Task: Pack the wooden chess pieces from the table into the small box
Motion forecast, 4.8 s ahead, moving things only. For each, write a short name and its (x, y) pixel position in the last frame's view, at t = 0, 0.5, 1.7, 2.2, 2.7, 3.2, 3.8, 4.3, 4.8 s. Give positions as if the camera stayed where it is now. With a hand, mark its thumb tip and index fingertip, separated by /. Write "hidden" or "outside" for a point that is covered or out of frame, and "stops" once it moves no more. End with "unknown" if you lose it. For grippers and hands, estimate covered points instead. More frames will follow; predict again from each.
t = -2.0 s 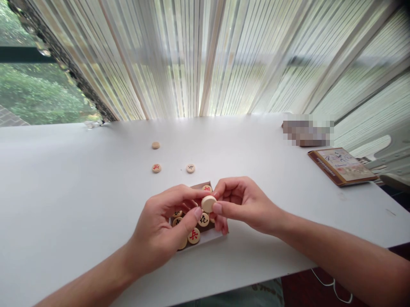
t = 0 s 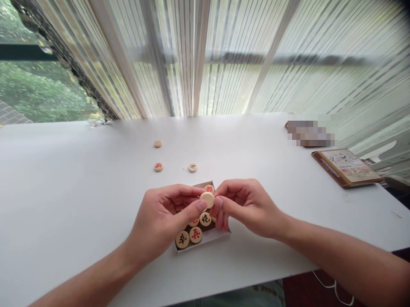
round wooden chess piece with black character: (207, 200) (210, 208) (207, 233) (207, 232) (207, 232) (207, 232) (207, 233) (207, 239) (209, 239)
left hand: (213, 207)/(211, 196) (201, 213)/(211, 214) (181, 198)/(197, 200) (181, 197)/(196, 201) (182, 198)/(197, 201) (182, 196)/(197, 200) (183, 196)/(198, 201) (183, 196)/(197, 202) (187, 193)/(199, 194)
right hand: (209, 210)/(213, 210) (206, 220)/(204, 209) (217, 234)/(210, 238) (212, 228)/(209, 237) (209, 228)/(214, 236) (207, 231)/(211, 234) (206, 233)/(216, 238) (207, 235)/(218, 244) (206, 228)/(207, 226)

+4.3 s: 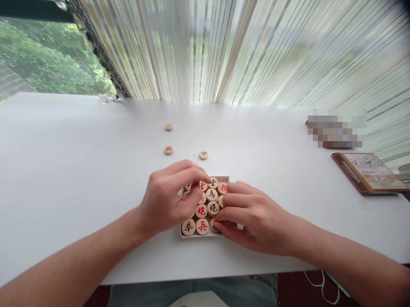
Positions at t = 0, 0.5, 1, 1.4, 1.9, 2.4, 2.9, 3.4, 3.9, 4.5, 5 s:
left hand: (195, 180)/(209, 187) (198, 178)/(210, 180) (203, 183)/(216, 186) (203, 185)/(222, 188) (201, 191)/(212, 198) (201, 192)/(211, 200) (199, 188)/(213, 193) (171, 152)/(186, 155) (167, 150)/(182, 150) (163, 141)/(169, 138) (183, 152)/(188, 152)
right hand: (215, 221)/(226, 230) (215, 214)/(215, 212) (216, 213)/(216, 212) (215, 214)/(216, 213) (215, 213)/(216, 212) (215, 213)/(216, 212) (220, 222)/(230, 233) (222, 227)/(231, 237) (227, 216)/(234, 224) (228, 169)/(225, 166) (197, 160)/(200, 158)

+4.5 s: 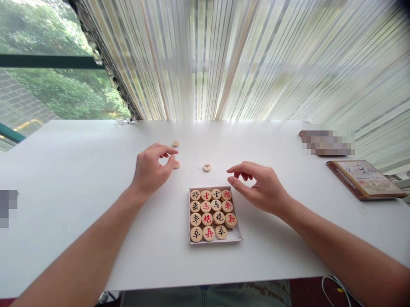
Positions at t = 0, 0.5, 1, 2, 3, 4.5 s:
round wooden chess piece with black character: (206, 167) (205, 169) (206, 171) (212, 180) (218, 181) (213, 177)
left hand: (172, 156)/(178, 154) (190, 166)/(194, 165) (210, 178)/(212, 181) (215, 188)/(217, 181) (219, 190)/(221, 177) (212, 187)/(212, 174)
right hand: (230, 179)/(227, 176) (202, 172)/(205, 170) (204, 183)/(209, 178) (211, 192)/(214, 180) (211, 192)/(216, 181) (214, 193)/(214, 172)

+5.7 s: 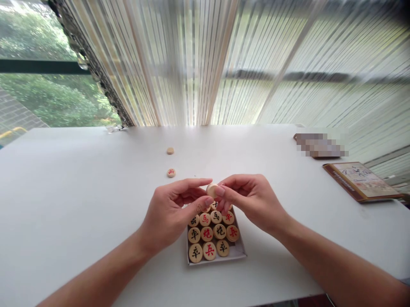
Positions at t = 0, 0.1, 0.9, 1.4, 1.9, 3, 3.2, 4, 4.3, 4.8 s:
round wooden chess piece with black character: (213, 190) (213, 192) (214, 196) (215, 199) (215, 199) (226, 215) (230, 236) (233, 243) stops
left hand: (214, 201)/(216, 185) (215, 203)/(217, 185) (215, 205)/(218, 191) (217, 207)/(222, 196) (216, 207)/(218, 193) (196, 191)/(207, 189) (196, 191)/(207, 191) (195, 190)/(206, 191) (195, 190)/(206, 190) (157, 157)/(162, 154)
right hand: (210, 199)/(213, 197) (209, 201)/(213, 199) (211, 208)/(213, 201) (210, 210)/(216, 208) (210, 210)/(214, 205) (225, 227)/(223, 216) (229, 247)/(228, 237) (230, 252)/(230, 248) (231, 247)/(229, 252) (213, 169)/(211, 172)

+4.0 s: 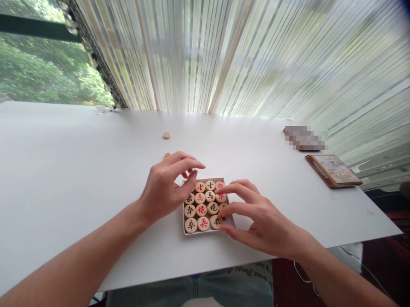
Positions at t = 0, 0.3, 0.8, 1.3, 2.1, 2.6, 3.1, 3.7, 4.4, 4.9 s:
round wooden chess piece with black character: (167, 136) (167, 136) (167, 136) (167, 136) (167, 136) (167, 136) (166, 139) (158, 136) (201, 161) (201, 160)
left hand: (193, 170)/(204, 171) (193, 170)/(203, 170) (155, 139)/(160, 137) (170, 155)/(167, 152) (171, 158)/(170, 157) (160, 153)/(168, 137) (163, 145)/(166, 140) (158, 139)/(159, 134) (201, 164)/(200, 157) (203, 162)/(196, 157)
right hand: (222, 224)/(222, 220) (223, 220)/(221, 224) (209, 152)/(207, 155) (208, 149)/(206, 153) (207, 152)/(204, 155) (206, 153)/(202, 156) (206, 155)/(202, 156) (206, 154)/(202, 156) (198, 164)/(198, 166) (192, 170)/(196, 167)

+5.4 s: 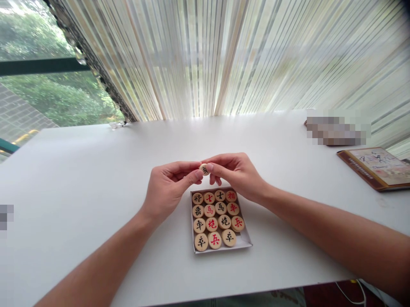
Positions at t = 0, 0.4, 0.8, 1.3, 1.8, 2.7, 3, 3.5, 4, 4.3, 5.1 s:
left hand: (207, 173)/(204, 165) (207, 171)/(208, 167) (208, 170)/(207, 164) (206, 171)/(206, 160) (210, 178)/(211, 166) (211, 183)/(212, 167) (209, 180)/(208, 167) (210, 183)/(208, 167) (209, 181)/(208, 166) (208, 182)/(206, 164) (203, 175)/(200, 162)
right hand: (202, 170)/(198, 168) (201, 176)/(200, 169) (202, 169)/(199, 169) (202, 177)/(195, 162) (202, 177)/(201, 169) (201, 180)/(203, 179) (204, 187)/(196, 175) (206, 179)/(197, 173) (206, 175)/(198, 171) (206, 175)/(197, 168) (205, 181)/(199, 162)

